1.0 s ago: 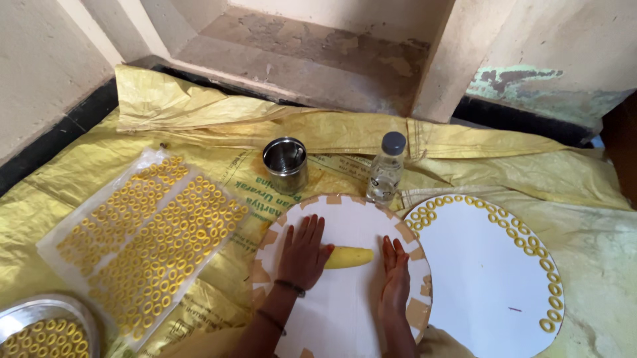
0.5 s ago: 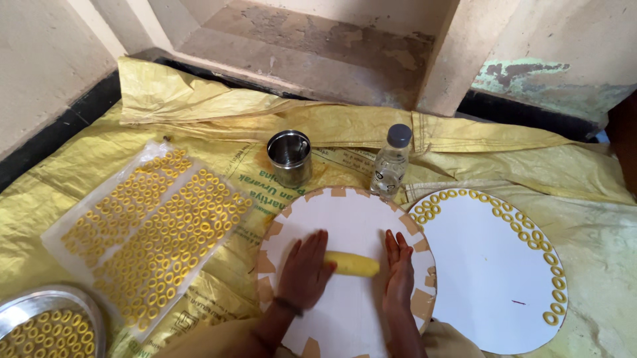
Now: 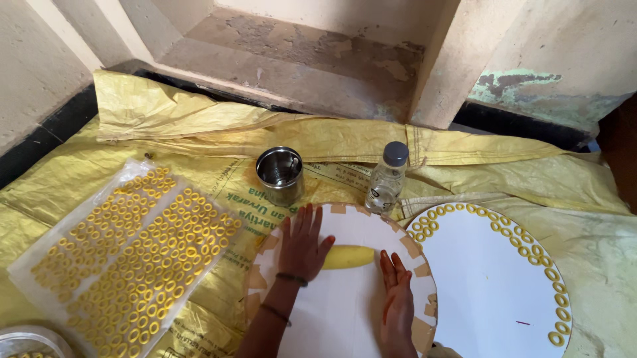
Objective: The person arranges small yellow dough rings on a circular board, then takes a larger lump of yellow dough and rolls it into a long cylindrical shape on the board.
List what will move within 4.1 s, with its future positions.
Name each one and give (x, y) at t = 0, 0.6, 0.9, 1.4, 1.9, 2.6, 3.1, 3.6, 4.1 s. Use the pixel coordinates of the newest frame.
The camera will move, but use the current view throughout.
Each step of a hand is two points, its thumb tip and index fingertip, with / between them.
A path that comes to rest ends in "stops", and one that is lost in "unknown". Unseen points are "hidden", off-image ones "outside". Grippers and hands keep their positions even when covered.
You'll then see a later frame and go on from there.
yellow dough log: (338, 258) (337, 282) (330, 295) (327, 294) (327, 286) (326, 270) (316, 293) (315, 278) (314, 277)
round white board with brown taped edge: (341, 288) (341, 288) (341, 288) (342, 292) (341, 288) (327, 279) stops
left hand: (335, 233)/(318, 202) (336, 296)/(326, 258) (322, 320)/(289, 290) (290, 321)/(298, 311) (282, 319)/(294, 306) (309, 253)/(277, 230) (363, 306)/(359, 268) (360, 254)/(338, 224) (362, 262)/(359, 232)
right hand: (410, 273)/(391, 256) (386, 268)/(385, 249) (378, 262)/(379, 245) (369, 266)/(368, 252) (365, 259)/(363, 249) (398, 242)/(372, 224) (412, 247)/(383, 229) (410, 260)/(390, 239) (409, 260)/(389, 239)

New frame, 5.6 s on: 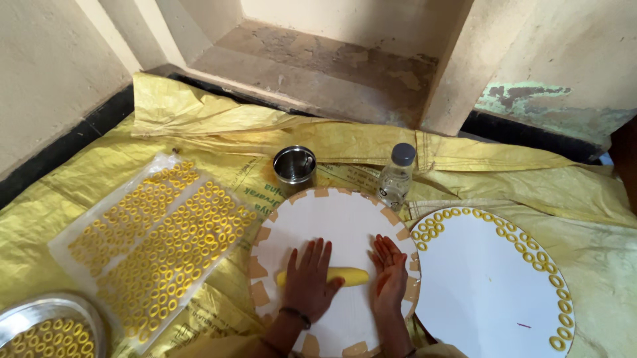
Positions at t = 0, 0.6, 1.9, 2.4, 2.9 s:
yellow dough log: (323, 277) (328, 262) (329, 257) (330, 288) (331, 261)
left hand: (342, 279)/(326, 242) (349, 235)/(322, 209) (345, 220)/(324, 197) (332, 300)/(316, 259) (330, 234)/(303, 208)

